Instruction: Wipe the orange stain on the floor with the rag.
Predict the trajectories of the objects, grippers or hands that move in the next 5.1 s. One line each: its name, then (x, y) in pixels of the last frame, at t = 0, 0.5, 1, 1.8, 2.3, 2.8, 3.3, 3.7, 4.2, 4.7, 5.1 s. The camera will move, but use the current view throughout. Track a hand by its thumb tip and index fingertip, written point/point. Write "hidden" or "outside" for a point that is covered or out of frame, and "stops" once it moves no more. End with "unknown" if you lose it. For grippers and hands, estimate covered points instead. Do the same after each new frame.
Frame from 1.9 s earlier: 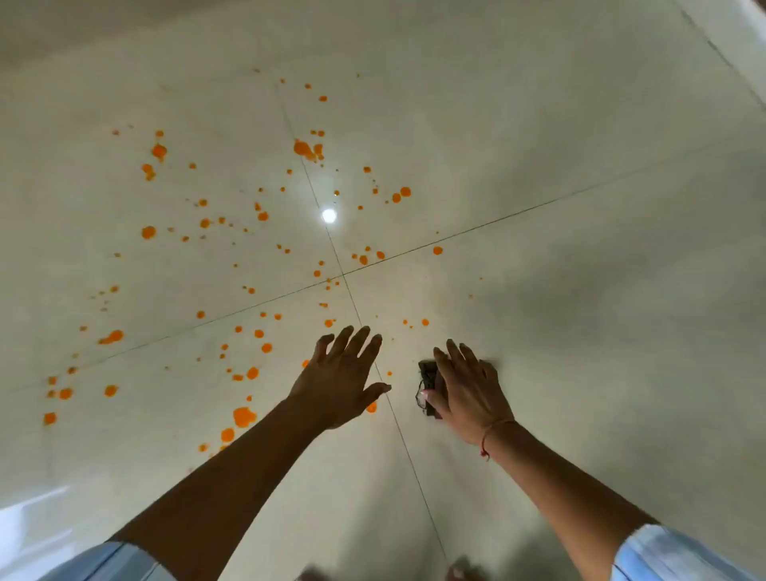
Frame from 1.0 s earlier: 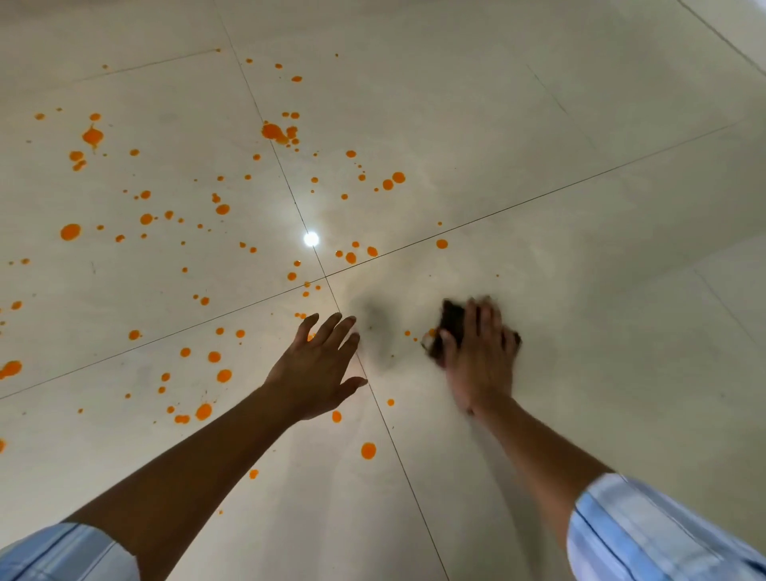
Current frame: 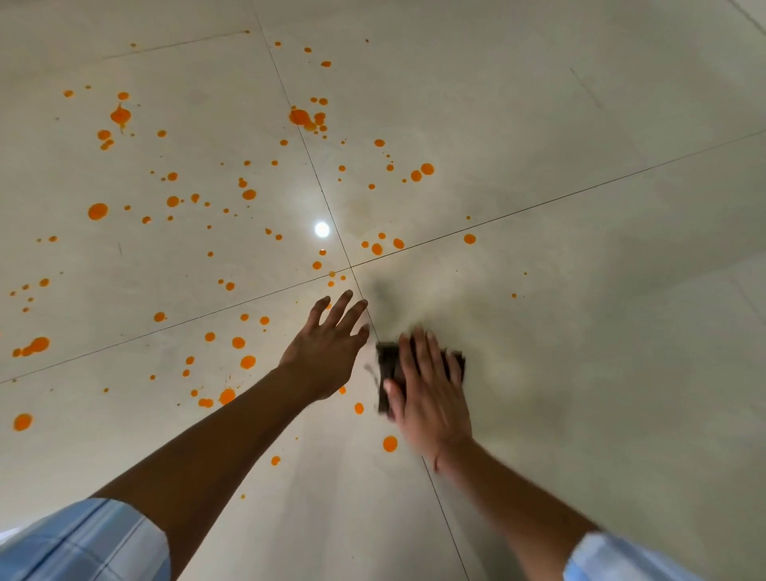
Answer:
dark brown rag: (418, 379) (398, 430) (370, 368) (313, 386) (312, 398) (297, 488) (268, 471) (233, 524) (173, 512) (125, 533) (117, 555)
left hand: (349, 347)/(367, 317) (317, 354)/(341, 323) (298, 414)/(292, 371) (293, 485)/(252, 415) (275, 491)/(245, 402) (228, 554)/(184, 464) (166, 551)/(86, 491) outside/(14, 570) outside outside outside
right hand: (393, 379)/(410, 340) (371, 435)/(386, 383) (341, 373)/(362, 330) (287, 398)/(291, 348) (284, 412)/(289, 360) (278, 515)/(267, 452) (242, 490)/(235, 433) (217, 556)/(194, 497) (148, 546)/(130, 486) (95, 573)/(80, 509) outside/(68, 535)

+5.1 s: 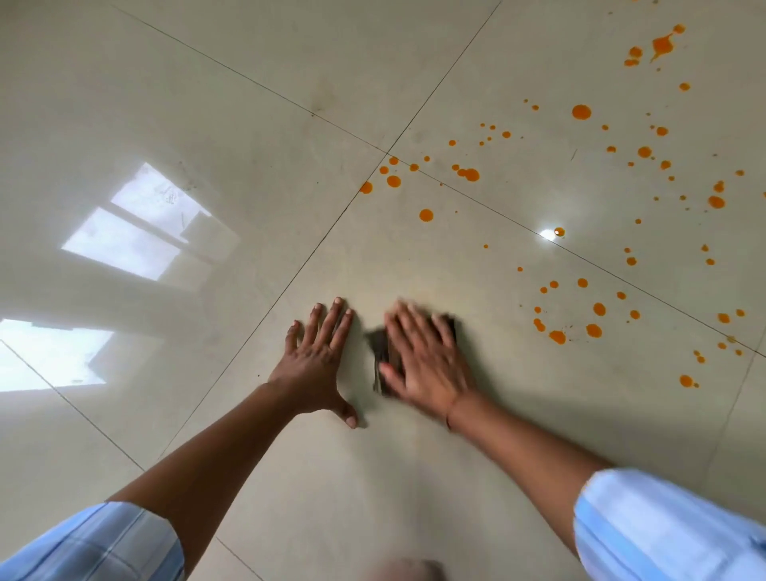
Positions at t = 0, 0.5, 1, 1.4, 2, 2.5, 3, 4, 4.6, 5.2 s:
dark brown rag: (412, 355) (422, 323) (425, 427) (383, 393) (398, 318) (531, 277) (607, 299) (583, 267) (496, 305) (462, 242)
left hand: (362, 429)/(345, 306) (360, 427)/(345, 307) (362, 422)/(325, 315) (311, 400)/(262, 342) (314, 370)/(266, 337) (483, 313)/(470, 269) (542, 305)/(522, 261) (504, 306)/(502, 258) (436, 273)/(420, 230) (389, 260)/(371, 219)
right hand: (384, 360)/(396, 311) (394, 328)/(414, 285) (401, 445)/(407, 386) (357, 409)/(361, 353) (370, 324)/(389, 281) (503, 275)/(524, 240) (575, 291)/(612, 262) (559, 259)/(588, 226) (472, 303)/(494, 261) (435, 241)/(462, 207)

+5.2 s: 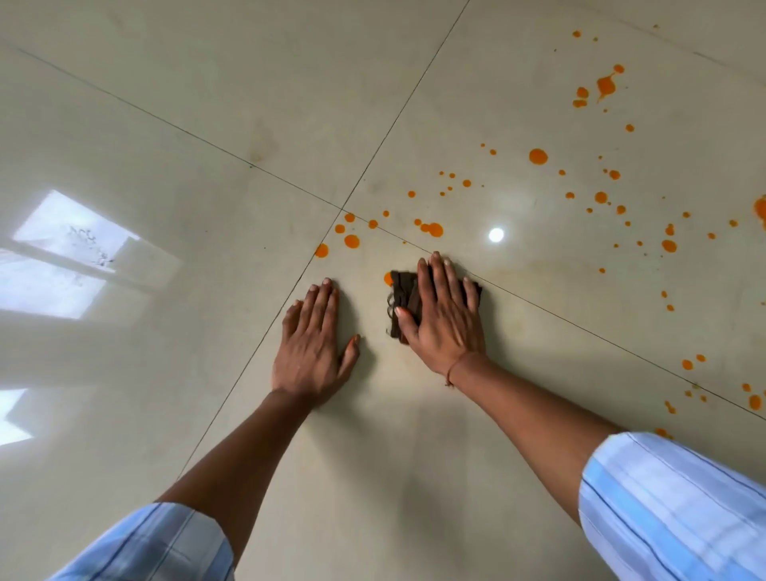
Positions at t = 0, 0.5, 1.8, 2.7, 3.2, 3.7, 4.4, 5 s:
dark brown rag: (432, 307) (397, 296) (336, 197) (288, 301) (308, 345) (342, 255) (420, 209) (450, 263)
left hand: (356, 336)/(330, 289) (355, 334)/(332, 290) (285, 282)/(270, 248) (244, 320)/(220, 288) (223, 357)/(199, 322) (250, 343)/(215, 312) (341, 280)/(290, 255) (378, 258)/(336, 227)
right hand: (404, 309)/(428, 266) (370, 297)/(383, 250) (308, 208)/(327, 167) (265, 319)/(261, 267) (289, 368)/(275, 315) (315, 273)/(321, 223) (393, 217)/(407, 175) (426, 271)/(432, 223)

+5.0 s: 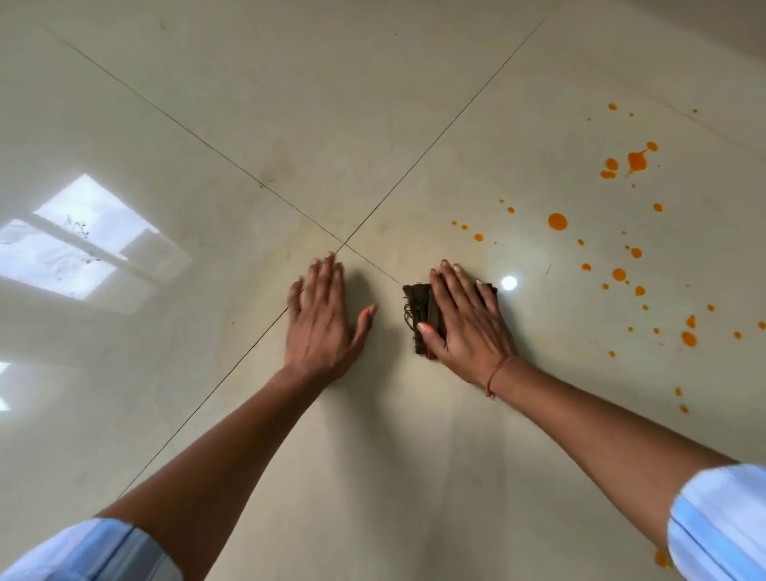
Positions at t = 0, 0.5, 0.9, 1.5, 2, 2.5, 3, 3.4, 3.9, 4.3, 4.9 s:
dark brown rag: (449, 319) (453, 275) (466, 287) (460, 207) (491, 260) (500, 289) (542, 267) (608, 248) (616, 284) (625, 327) (672, 370)
left hand: (371, 302)/(334, 261) (390, 283)/(359, 245) (392, 280)/(361, 245) (428, 252)/(405, 215) (427, 253)/(404, 214) (450, 239)/(426, 210) (487, 243)/(453, 204) (490, 245)/(458, 203) (550, 266)/(528, 221) (555, 269)/(532, 223) (609, 301)/(595, 255)
right hand: (421, 323)/(436, 273) (430, 275)/(443, 234) (442, 284)/(460, 242) (447, 209)/(453, 174) (468, 258)/(488, 224) (484, 283)/(493, 241) (521, 263)/(538, 228) (582, 240)/(607, 215) (593, 274)/(617, 247) (605, 314)/(636, 287) (646, 359)/(683, 332)

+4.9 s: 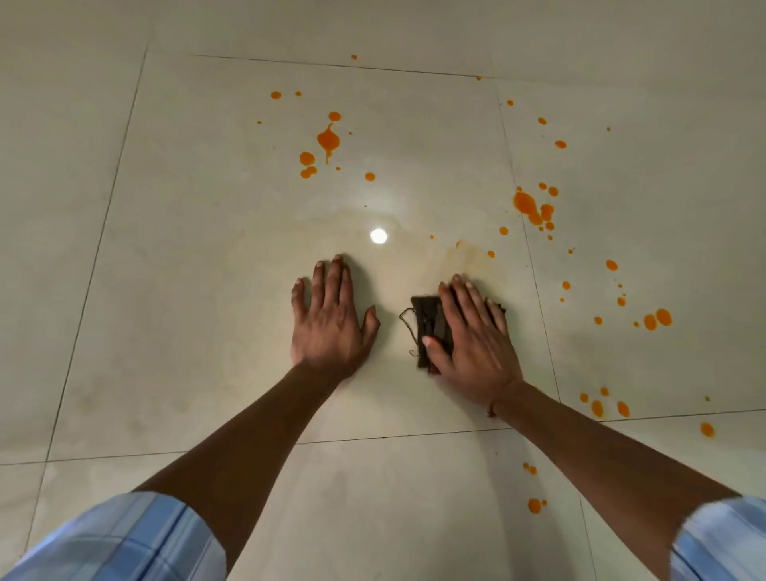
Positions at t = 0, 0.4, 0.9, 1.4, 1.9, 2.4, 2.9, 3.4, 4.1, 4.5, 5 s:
dark brown rag: (456, 332) (443, 308) (484, 315) (534, 493) (500, 452) (438, 322) (357, 331) (338, 293) (364, 219) (369, 167) (336, 108)
left hand: (372, 307)/(339, 266) (370, 306)/(337, 266) (370, 308)/(336, 267) (460, 361)/(443, 309) (465, 362)/(443, 311) (334, 307)/(303, 269) (261, 256)/(231, 223) (257, 255)/(233, 219) (287, 263)/(243, 190) (259, 172)/(223, 144) (222, 155)/(214, 134)
right hand: (430, 339)/(448, 287) (421, 309)/(433, 261) (455, 314)/(480, 272) (501, 486)/(534, 431) (471, 439)/(501, 390) (411, 320)/(443, 280) (323, 332)/(349, 281) (311, 293)/(333, 246) (334, 212)/(369, 182) (340, 157)/(382, 144) (309, 102)/(349, 83)

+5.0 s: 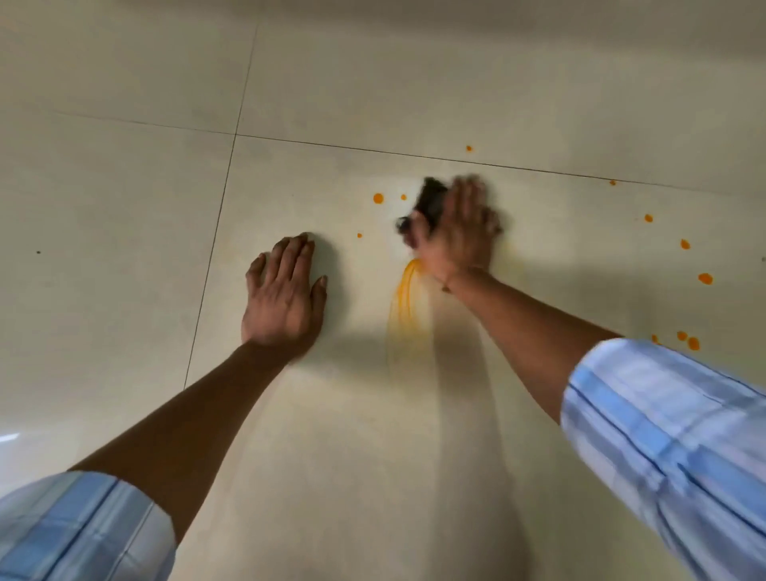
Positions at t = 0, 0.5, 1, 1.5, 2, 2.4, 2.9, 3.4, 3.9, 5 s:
dark brown rag: (446, 218) (405, 314) (394, 368) (340, 315) (365, 206) (338, 255) (305, 383) (257, 330) (266, 338) (277, 388)
left hand: (318, 280)/(307, 246) (312, 278)/(304, 247) (316, 278)/(307, 248) (258, 281)/(245, 247) (258, 284)/(247, 249) (257, 283)/(247, 249) (199, 313)/(183, 278) (167, 350)/(156, 310) stops
right hand: (418, 214)/(463, 186) (372, 318)/(401, 265) (365, 381)/(376, 317) (308, 320)/(325, 263) (334, 212)/(366, 168) (304, 263)/(327, 212) (280, 403)/(276, 335) (220, 349)/(232, 285) (230, 355)/(242, 287) (231, 374)/(245, 318)

